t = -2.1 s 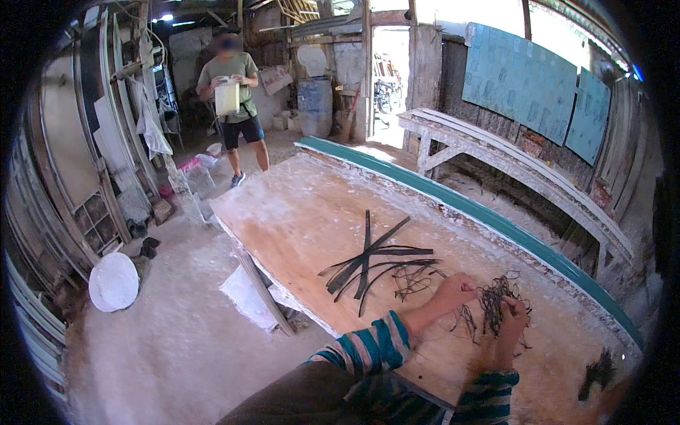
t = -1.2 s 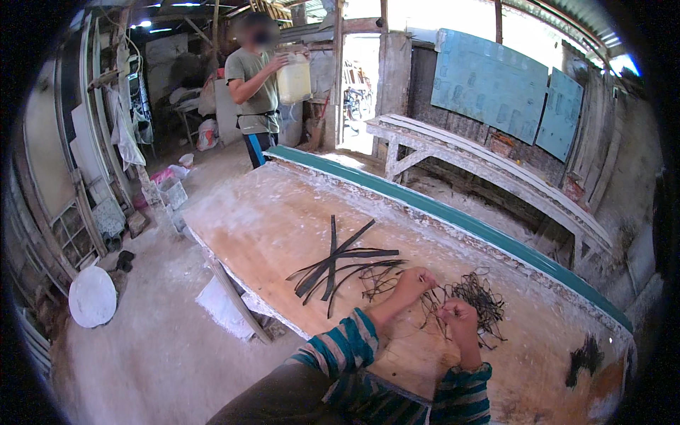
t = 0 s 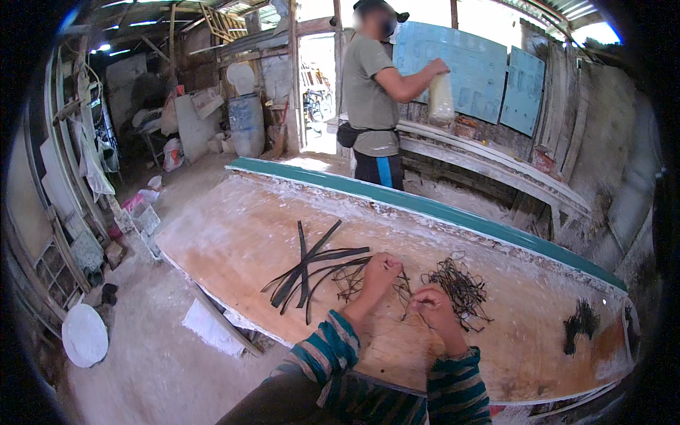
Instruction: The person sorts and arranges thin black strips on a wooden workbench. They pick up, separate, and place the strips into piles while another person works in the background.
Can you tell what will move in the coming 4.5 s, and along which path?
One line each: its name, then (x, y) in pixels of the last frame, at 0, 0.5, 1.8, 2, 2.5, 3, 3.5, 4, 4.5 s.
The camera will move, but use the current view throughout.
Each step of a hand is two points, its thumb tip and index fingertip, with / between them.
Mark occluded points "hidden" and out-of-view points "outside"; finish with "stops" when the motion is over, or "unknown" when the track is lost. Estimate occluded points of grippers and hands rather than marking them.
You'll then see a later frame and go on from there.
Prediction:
small bunch of thin black strands: (405, 291) (401, 296) (433, 308) (431, 307) (414, 299) (410, 293) (408, 293) (407, 292) (402, 291)
left hand: (399, 266)/(396, 264) (399, 270)/(398, 270) (429, 315)/(428, 314) (429, 309)/(422, 310) (410, 277)/(405, 278) (402, 267)/(395, 269) (401, 266)/(395, 270) (395, 268)/(396, 267) (392, 265)/(390, 263)
right hand: (414, 303)/(414, 301) (410, 310)/(404, 306) (450, 284)/(452, 279) (451, 284)/(451, 279) (442, 286)/(444, 284) (425, 293)/(429, 289) (419, 297)/(425, 293) (416, 298)/(422, 298) (410, 302)/(417, 306)

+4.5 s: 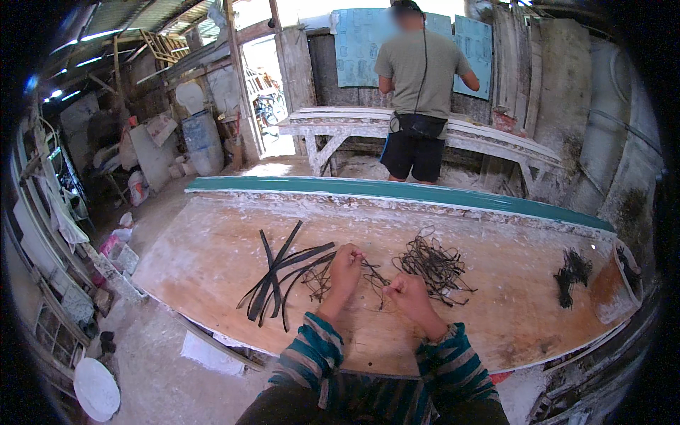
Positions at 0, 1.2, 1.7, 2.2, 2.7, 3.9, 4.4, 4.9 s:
small bunch of thin black strands: (375, 279) (370, 281) (361, 278) (382, 291) (386, 290) (372, 284) (381, 294) (359, 290)
left hand: (360, 255)/(358, 253) (376, 258)/(373, 256) (363, 251)/(361, 252) (397, 284)/(397, 283) (390, 273)/(386, 275) (370, 260)/(371, 261) (404, 303)/(404, 306) (334, 247)/(332, 245)
right hand: (385, 289)/(393, 291) (411, 271)/(413, 269) (390, 286)/(391, 284) (429, 260)/(430, 259) (425, 260)/(427, 260) (415, 270)/(417, 271) (421, 268)/(424, 269) (424, 265)/(426, 265)

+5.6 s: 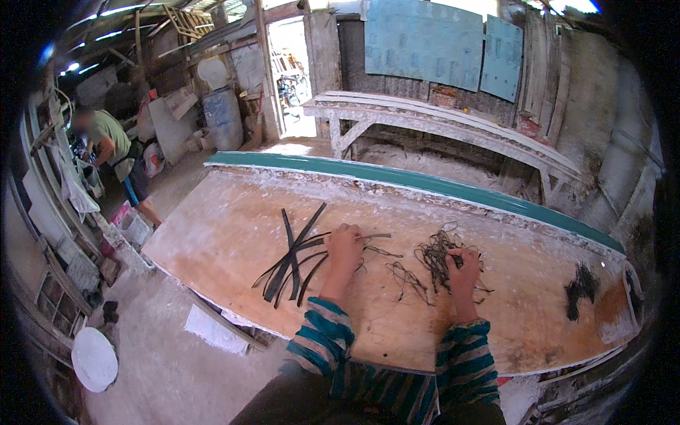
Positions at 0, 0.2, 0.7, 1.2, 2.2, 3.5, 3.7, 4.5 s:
flat black plastic strip: (330, 248) (340, 247) (398, 242) (429, 266) (428, 267) (427, 262) stops
left hand: (362, 239)/(360, 236) (371, 239)/(367, 235) (420, 269)/(419, 264) (434, 297)/(435, 292) (421, 263)/(424, 263) (421, 269)/(420, 267) (422, 267)/(417, 269) (419, 268)/(411, 269)
right hand: (449, 258)/(453, 254) (452, 259)/(455, 255) (445, 257)/(446, 256) (434, 263)/(432, 256) (425, 271)/(427, 269) stops

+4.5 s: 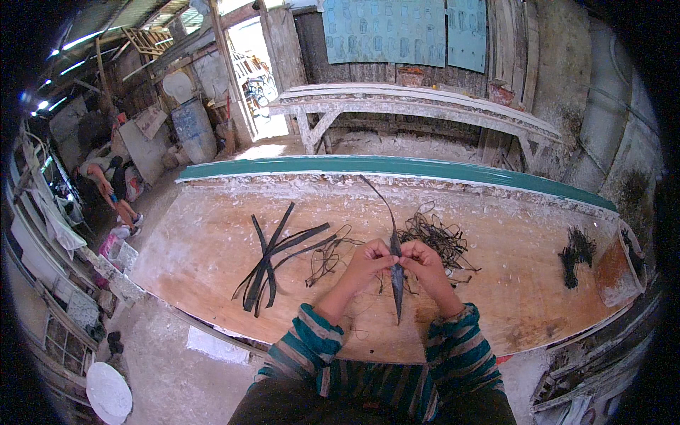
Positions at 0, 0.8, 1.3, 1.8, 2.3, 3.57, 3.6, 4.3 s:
flat black plastic strip: (395, 252) (402, 260) (403, 260) (397, 272) (395, 279) (398, 287) stops
left hand: (395, 257)/(386, 259) (403, 273)/(406, 257) (408, 269)/(408, 264) (404, 260)/(403, 266) (405, 273)/(404, 275) (409, 276)/(403, 276) (409, 277)/(403, 277) (409, 275)/(404, 272)
right hand: (401, 258)/(401, 257) (407, 252)/(416, 257) (413, 247)/(418, 249) (406, 258)/(409, 257) (408, 251)/(413, 253) (412, 252)/(419, 254) (412, 252)/(419, 254) (414, 249)/(419, 243)

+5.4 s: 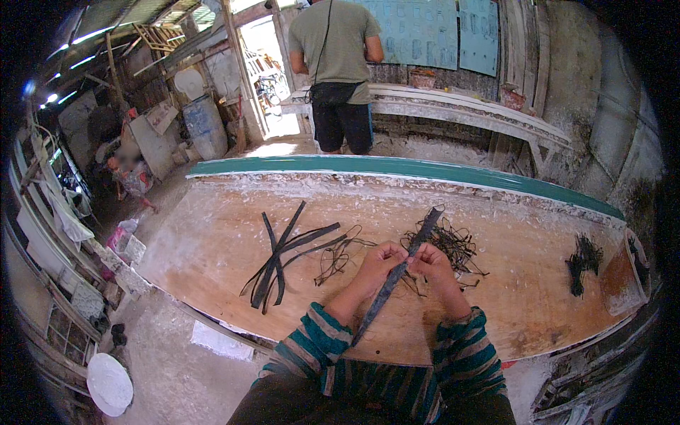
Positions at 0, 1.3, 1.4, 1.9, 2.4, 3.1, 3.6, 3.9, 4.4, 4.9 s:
flat black plastic strip: (396, 273) (407, 266) (407, 265) (409, 263) (413, 261) (410, 255) (404, 258) (409, 252) (412, 257) (400, 254)
left hand: (404, 254)/(407, 255) (408, 256)/(408, 251) (408, 257)/(407, 252) (406, 256)/(406, 250) (405, 256)/(404, 246) (399, 247)/(397, 243) (394, 246)/(392, 245) (399, 247)/(398, 239) (404, 254)/(405, 258) (398, 249)/(397, 253)

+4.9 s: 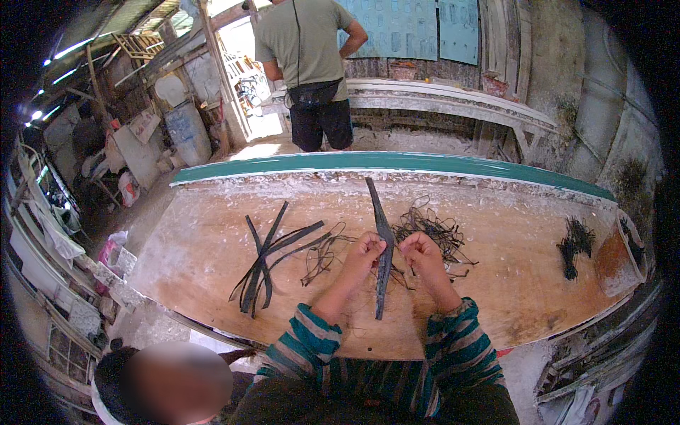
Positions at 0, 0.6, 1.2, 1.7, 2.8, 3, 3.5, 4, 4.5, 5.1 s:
right hand: (401, 244)/(404, 244) (395, 252)/(400, 253) (395, 250)/(399, 252) (390, 258)/(392, 258) (396, 253)/(398, 251) (397, 253)/(400, 250) (392, 255)/(393, 250) (388, 260)/(391, 257) (394, 254)/(396, 250) (397, 253)/(399, 255)

